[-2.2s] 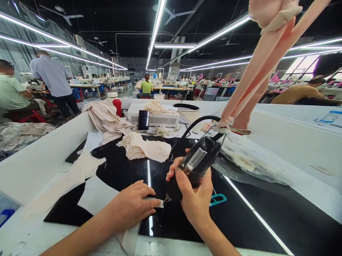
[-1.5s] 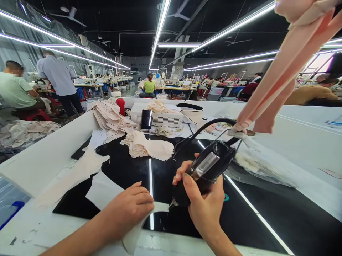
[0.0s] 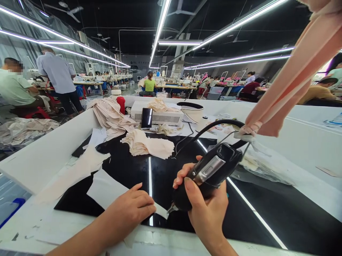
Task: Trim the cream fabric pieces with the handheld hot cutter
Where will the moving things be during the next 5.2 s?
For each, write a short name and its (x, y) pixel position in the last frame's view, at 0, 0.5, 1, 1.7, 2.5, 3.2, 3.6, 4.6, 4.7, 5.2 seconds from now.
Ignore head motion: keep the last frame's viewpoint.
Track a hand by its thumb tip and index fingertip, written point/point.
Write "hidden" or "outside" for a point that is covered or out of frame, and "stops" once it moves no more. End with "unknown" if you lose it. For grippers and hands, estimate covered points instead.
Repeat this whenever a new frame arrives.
black handheld hot cutter: (208, 174) (208, 173) (194, 165) (201, 170) (192, 171) (200, 173) (205, 178) (208, 183) (205, 180) (186, 166)
left hand: (149, 210)/(157, 213) (144, 209)/(156, 212) (147, 211)/(157, 214) (147, 211)/(156, 214) (146, 210)/(153, 215) (140, 208)/(151, 207) (134, 209)/(146, 205) (155, 242)/(153, 212) (156, 245)/(153, 212) (155, 247)/(153, 212)
right hand: (183, 174)/(194, 163) (183, 174)/(194, 166) (173, 165)/(183, 163) (178, 168)/(188, 163) (170, 172)/(180, 163) (176, 174)/(187, 167) (178, 178)/(192, 167) (178, 181)/(192, 168) (178, 178)/(191, 165) (165, 166)/(173, 162)

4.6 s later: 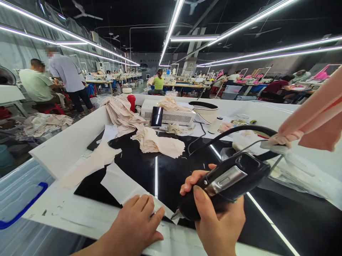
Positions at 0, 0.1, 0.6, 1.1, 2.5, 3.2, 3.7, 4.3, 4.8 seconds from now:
black handheld hot cutter: (224, 183) (222, 180) (201, 165) (192, 160) (189, 158) (225, 171) (227, 171) (227, 175) (235, 185)
cream fabric piece: (134, 193) (134, 193) (134, 192) (133, 192) (134, 191) (147, 195) (146, 195) (144, 194) (144, 200)
left hand: (163, 238)/(162, 208) (164, 240)/(162, 208) (163, 242)/(162, 208) (164, 239)/(161, 210) (162, 237)/(162, 210) (145, 198)/(150, 196) (153, 202)/(164, 206) (165, 208)/(171, 210) (163, 219)/(171, 216)
right hand: (192, 179)/(207, 167) (192, 176)/(207, 165) (178, 164)/(187, 160) (171, 161)/(181, 158) (168, 159)/(179, 155) (196, 169)/(207, 163) (199, 169)/(211, 166) (197, 174)/(210, 169) (203, 181)/(216, 168)

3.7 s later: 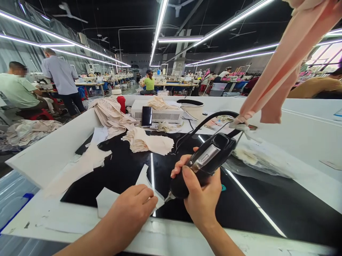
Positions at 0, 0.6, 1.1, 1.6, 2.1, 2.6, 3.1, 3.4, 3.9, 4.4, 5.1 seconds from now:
black handheld hot cutter: (204, 162) (205, 166) (210, 174) (206, 165) (195, 160) (189, 160) (197, 166) (197, 167) (195, 164) (186, 158) (181, 158)
cream fabric piece: (136, 193) (135, 192) (135, 199) (134, 200) (136, 199) (138, 203) (144, 221) (143, 222) (144, 222) (144, 221) (139, 218)
left hand: (143, 199)/(154, 202) (155, 204)/(161, 205) (153, 215)/(162, 211) (148, 215)/(160, 211) (150, 215)/(161, 208) (158, 234)/(162, 213) (149, 213)/(151, 206) (147, 215)/(152, 205) (148, 219)/(154, 207) (148, 219)/(154, 206) (146, 195)/(151, 194)
right hand: (181, 162)/(191, 159) (179, 167)/(191, 161) (183, 173)/(195, 160) (180, 168)/(192, 156) (173, 162)/(181, 159) (168, 162)/(178, 154) (173, 168)/(185, 157) (173, 168)/(185, 157) (172, 165)/(183, 156) (164, 159)/(174, 153) (160, 159)/(171, 153)

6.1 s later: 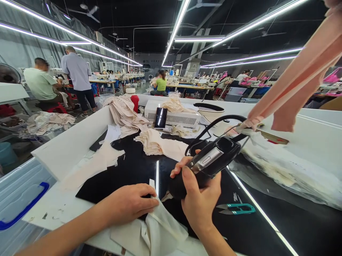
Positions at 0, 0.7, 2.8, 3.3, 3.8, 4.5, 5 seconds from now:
black handheld hot cutter: (205, 165) (197, 159) (296, 175) stops
cream fabric piece: (152, 228) (152, 228) (171, 235) (168, 239) (161, 246) (160, 248) (160, 250)
teal thread snips: (236, 209) (236, 209) (224, 239) hidden hidden (192, 254) (191, 254)
left hand: (154, 208)/(159, 207) (151, 206)/(159, 204) (190, 248)/(184, 241) (193, 255)/(192, 248) (180, 254)/outside (178, 255)/outside (179, 255)/outside
right hand: (181, 163)/(193, 160) (175, 158)/(187, 155) (240, 255)/(212, 227) unknown

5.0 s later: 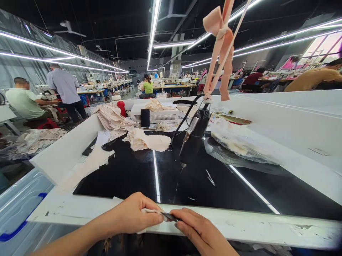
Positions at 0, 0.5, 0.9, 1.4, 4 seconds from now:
cream fabric piece: (147, 219) (148, 220) (147, 220) (149, 223) (141, 167)
left hand: (161, 218)/(161, 231) (162, 220)/(154, 230) (163, 221)/(154, 230) (163, 222)/(150, 231) (135, 146)/(132, 153)
right hand: (172, 216)/(163, 216) (172, 217)/(162, 213) (170, 217)/(160, 215) (170, 218)/(162, 219) (150, 167)/(157, 172)

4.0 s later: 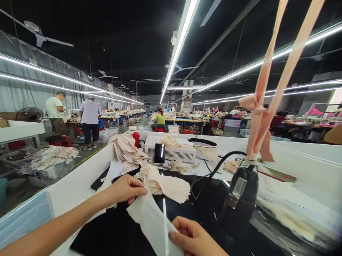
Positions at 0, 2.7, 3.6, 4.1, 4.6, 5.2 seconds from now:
black handheld hot cutter: (240, 198) (240, 198) (240, 198) (240, 198) (240, 198) (229, 194)
cream fabric piece: (153, 224) outside outside outside outside outside
left hand: (149, 191)/(144, 199) (139, 244)/(137, 236) (167, 244)/(155, 255) (171, 234)/(170, 240) (166, 237)/(172, 244) outside
right hand: (164, 228)/(173, 237) outside outside outside outside (212, 196)/(219, 185)

